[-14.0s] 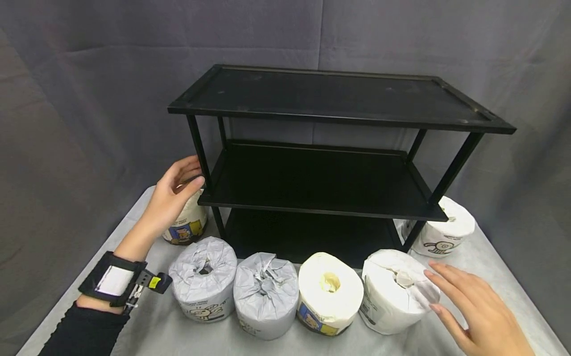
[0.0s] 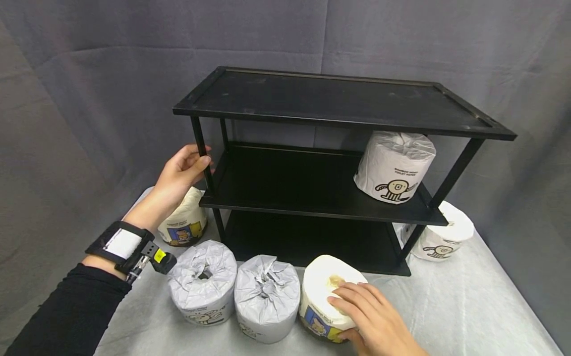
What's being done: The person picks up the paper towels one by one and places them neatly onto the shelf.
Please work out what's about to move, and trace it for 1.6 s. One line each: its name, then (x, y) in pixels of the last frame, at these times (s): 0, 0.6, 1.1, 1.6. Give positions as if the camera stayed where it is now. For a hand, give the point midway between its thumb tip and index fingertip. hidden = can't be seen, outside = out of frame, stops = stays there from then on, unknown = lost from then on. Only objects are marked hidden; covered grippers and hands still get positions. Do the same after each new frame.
cream-wrapped paper roll with colorful cartoon: (333, 298) (344, 286) (351, 269) (356, 247)
right hand: (337, 305) (345, 298) (354, 286) (359, 265)

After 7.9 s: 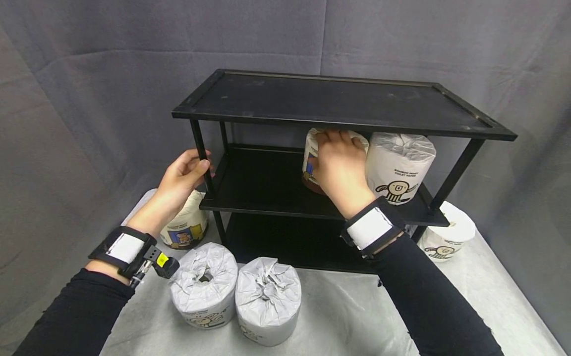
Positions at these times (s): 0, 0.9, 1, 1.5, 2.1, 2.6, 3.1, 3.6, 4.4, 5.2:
right hand: (313, 151) (317, 154) (318, 155) (322, 156) (322, 156) (323, 158) (323, 178) (305, 226) (282, 285) (264, 311)

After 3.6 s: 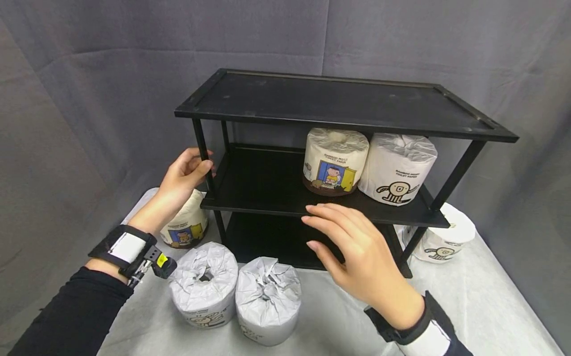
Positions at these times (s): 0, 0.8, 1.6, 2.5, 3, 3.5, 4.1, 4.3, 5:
gray-wrapped paper roll: (269, 301) (269, 301) (269, 301) (268, 299) (269, 299) (269, 300) (270, 299) (271, 298) (280, 273)
right hand: (306, 226) (283, 284) (265, 310) (257, 309) (259, 309) (260, 309) (264, 307) (263, 301) (275, 286)

